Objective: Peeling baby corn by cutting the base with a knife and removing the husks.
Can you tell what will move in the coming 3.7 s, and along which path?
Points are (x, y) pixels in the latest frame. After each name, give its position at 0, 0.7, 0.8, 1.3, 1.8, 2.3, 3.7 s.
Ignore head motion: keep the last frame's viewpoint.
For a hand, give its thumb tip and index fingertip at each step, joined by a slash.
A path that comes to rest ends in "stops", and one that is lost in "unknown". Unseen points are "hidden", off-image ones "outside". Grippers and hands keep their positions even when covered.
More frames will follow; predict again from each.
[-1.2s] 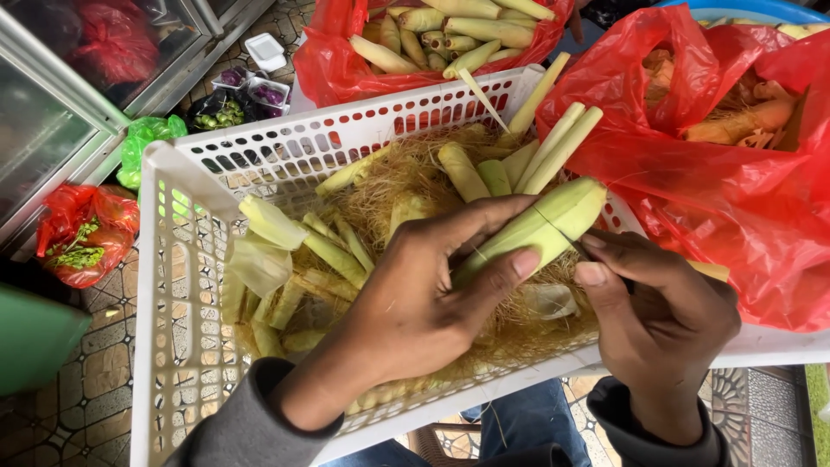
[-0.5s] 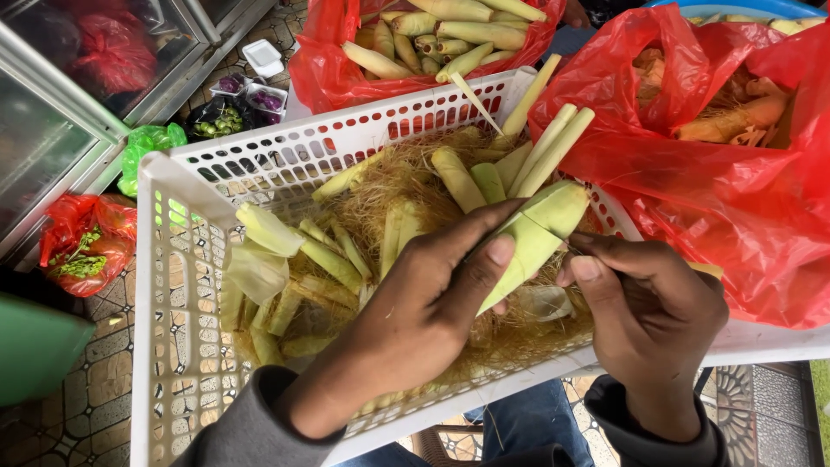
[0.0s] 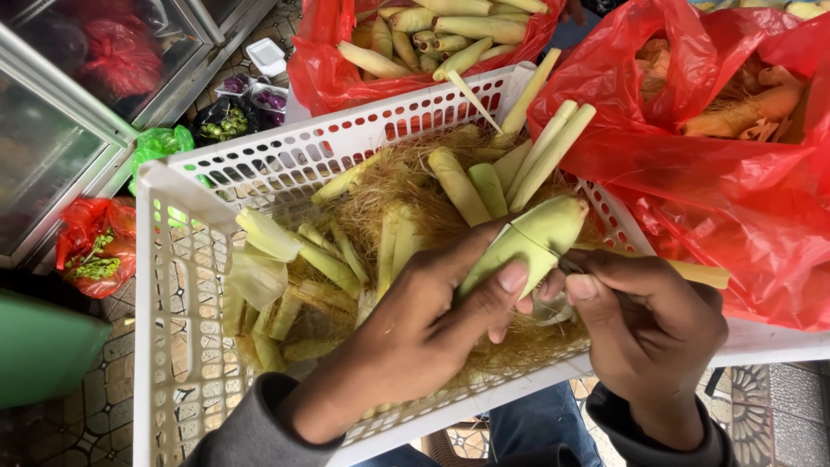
baby corn ear: (516, 256) (455, 258) (436, 242) (440, 205) (421, 192) (340, 173) (473, 268)
small dark knife: (599, 282) (591, 274) (600, 273) (528, 257) (513, 255) (496, 238) hidden
left hand: (516, 281)/(543, 239) (443, 238)/(494, 223) (428, 238)/(474, 193) (446, 244)/(445, 163) (438, 241)/(414, 147) (341, 225)/(341, 100) (333, 197)/(351, 154)
right hand: (572, 284)/(580, 262) (580, 278)/(582, 270) (596, 276)/(602, 261) (505, 256)/(514, 241) (497, 241)/(501, 231) (481, 229)/(466, 221) (520, 283)/(528, 235)

